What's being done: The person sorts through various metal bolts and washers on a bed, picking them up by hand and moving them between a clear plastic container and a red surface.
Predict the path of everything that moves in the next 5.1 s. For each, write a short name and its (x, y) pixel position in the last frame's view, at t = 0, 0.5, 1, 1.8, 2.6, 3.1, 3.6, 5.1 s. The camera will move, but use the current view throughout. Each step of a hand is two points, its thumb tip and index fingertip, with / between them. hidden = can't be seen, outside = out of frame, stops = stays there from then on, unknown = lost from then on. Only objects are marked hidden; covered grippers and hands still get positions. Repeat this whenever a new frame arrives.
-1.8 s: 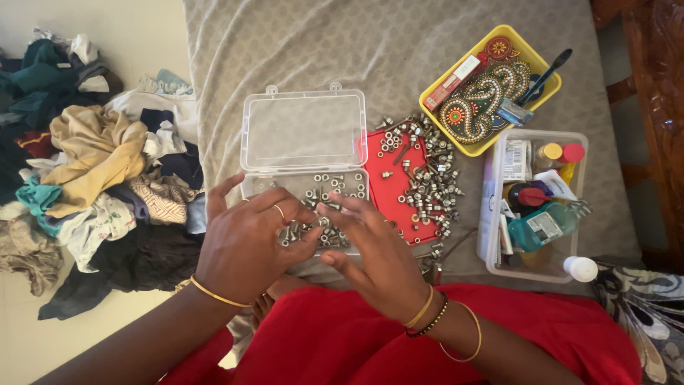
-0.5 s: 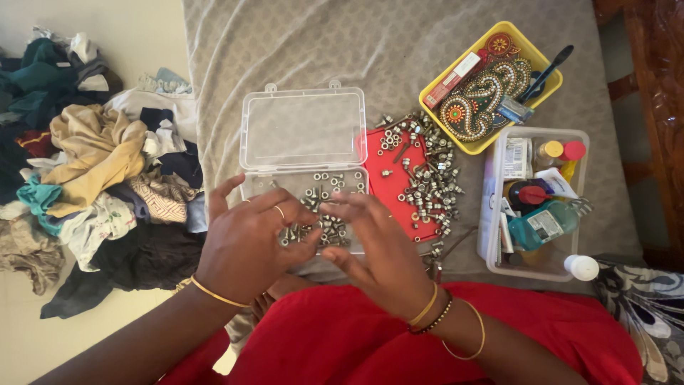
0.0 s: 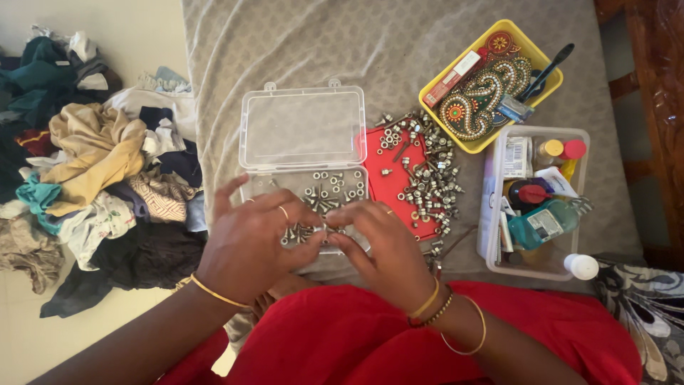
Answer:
steel bolt with nut: hidden hidden hidden hidden (382, 172) (330, 213) (331, 215) (316, 212)
left hand: (318, 236)/(310, 226) (314, 238)/(318, 216) (309, 239)/(314, 222) (311, 245)/(319, 223) (321, 247)/(329, 226) (325, 227)/(317, 207) (329, 227)/(324, 213) (315, 223)/(303, 212)
right hand: (332, 240)/(333, 218) (386, 188)/(394, 166) (405, 184)/(405, 166) (410, 186)/(403, 164) (393, 170)/(387, 157) (344, 212)/(339, 202) (342, 208)/(343, 206) (317, 263)/(322, 194)

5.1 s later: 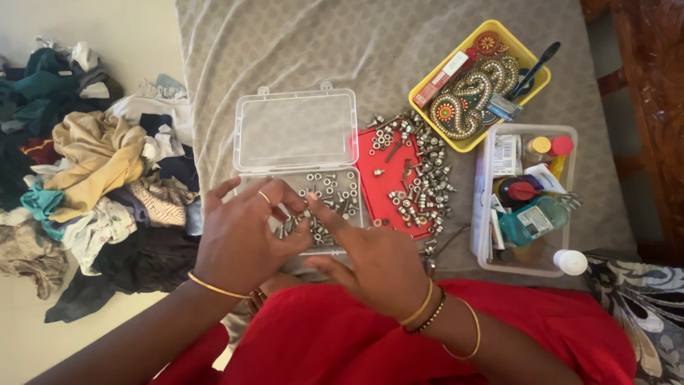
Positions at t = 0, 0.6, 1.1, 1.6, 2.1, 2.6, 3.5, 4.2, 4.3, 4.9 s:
steel bolt with nut: (308, 214) (303, 215) (302, 216) (303, 214) (308, 211) (305, 209) (321, 221) (325, 224) stops
left hand: (307, 225)/(295, 214) (305, 228)/(290, 215) (301, 227)/(287, 217) (302, 226)/(288, 216) (308, 221)/(292, 213) (304, 217)/(290, 208) (314, 233)/(306, 222) (316, 238)/(308, 224) stops
right hand: (309, 264)/(312, 196) (310, 268)/(314, 206) (312, 267)/(315, 209) (316, 257)/(313, 209) (314, 256)/(315, 202) (319, 255)/(319, 201) (330, 243)/(343, 204) (345, 212)/(334, 224) (341, 212)/(333, 240) (336, 220)/(335, 238)

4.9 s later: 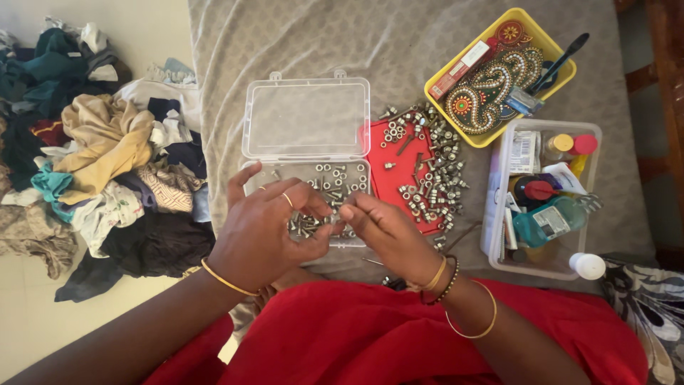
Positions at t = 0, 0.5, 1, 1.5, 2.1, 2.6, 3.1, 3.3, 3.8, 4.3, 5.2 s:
steel bolt with nut: (336, 217) (324, 208) hidden hidden hidden hidden hidden hidden hidden hidden hidden
steel bolt with nut: hidden (377, 203) (333, 213) (338, 210) (336, 208) (339, 210) (342, 209) (338, 205) (340, 213) (346, 215) (345, 217)
left hand: (326, 231)/(317, 217) (323, 222)/(313, 205) (324, 227)/(326, 206) (330, 222)/(326, 207) (325, 220)/(323, 201) (337, 227)/(325, 210) (341, 222)/(332, 208) (341, 220)/(327, 205) (340, 227)/(329, 215) (342, 229)/(331, 214) (341, 231)/(335, 215)
right hand: (347, 211)/(345, 229) (356, 211)/(357, 189) (346, 216)/(348, 184) (347, 209)/(353, 183) (354, 198)/(349, 186) (348, 201)/(341, 200) (357, 194)/(352, 201) (353, 201)/(347, 200) (346, 223)/(352, 199) (356, 198)/(356, 219) (354, 207)/(351, 235)

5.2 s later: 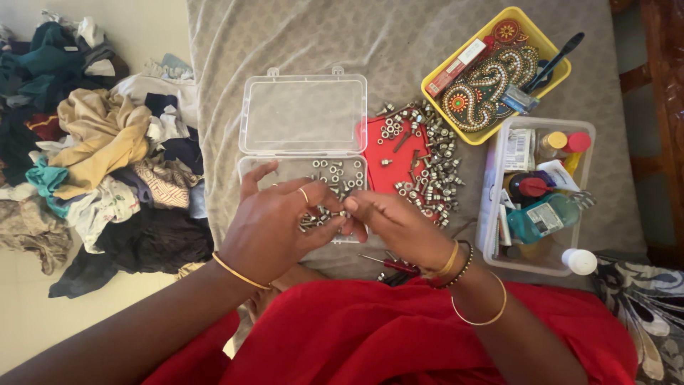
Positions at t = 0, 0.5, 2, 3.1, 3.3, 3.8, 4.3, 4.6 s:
left hand: (339, 226)/(333, 210) (337, 225)/(330, 213) (335, 223)/(327, 213) (331, 223)/(323, 211) (331, 224)/(323, 212) (332, 223)/(328, 209) (320, 242)/(320, 221) (282, 248)/(285, 232)
right hand: (352, 202)/(349, 231) (357, 194)/(351, 213) (354, 201)/(354, 206) (348, 207)/(343, 208) (344, 215)/(343, 189) (365, 195)/(355, 180) (426, 160)/(436, 147) (431, 167)/(431, 164)

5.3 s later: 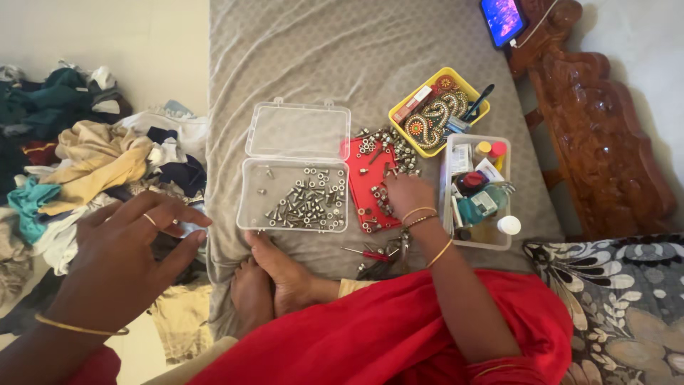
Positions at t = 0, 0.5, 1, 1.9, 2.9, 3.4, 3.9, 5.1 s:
steel bolt with nut: hidden hidden (387, 189) (325, 213) (322, 218) (322, 214) (321, 216) hidden
left hand: (205, 240)/(198, 232) (219, 269)/(219, 247) (245, 264)/(245, 258) (284, 227)/(297, 211) (315, 219)/(312, 210) (319, 216)/(314, 202) (316, 214)/(317, 200) (285, 214)/(296, 190)
right hand: (391, 187)/(394, 188) (390, 191)/(396, 180) (393, 190)/(397, 183) (336, 213)/(339, 206) (319, 234)/(327, 223) (329, 211)/(320, 227) (332, 215)/(321, 229) (298, 275)/(292, 268)

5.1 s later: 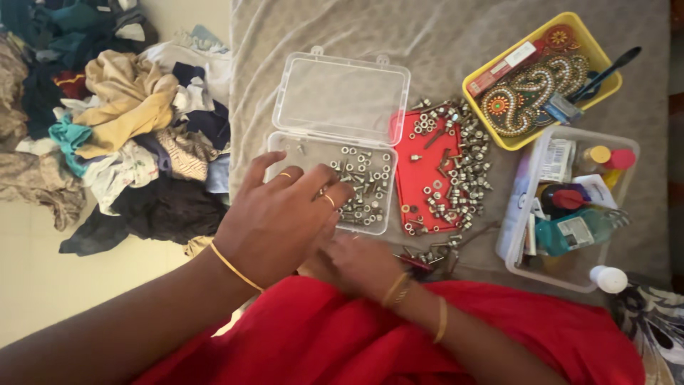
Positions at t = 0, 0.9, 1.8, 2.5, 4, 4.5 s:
small steel fastener: hidden hidden hidden hidden (392, 185) (359, 217)
left hand: (327, 222)/(344, 193) (323, 228)/(332, 207) (325, 227)/(335, 205) (330, 220)/(339, 196) (340, 224)/(348, 197) (352, 231)/(347, 210)
right hand: (332, 264)/(326, 254) (308, 231)/(305, 214) (486, 183)/(486, 179) (466, 183)/(466, 171) (399, 191)/(402, 183) (368, 215)/(375, 209)

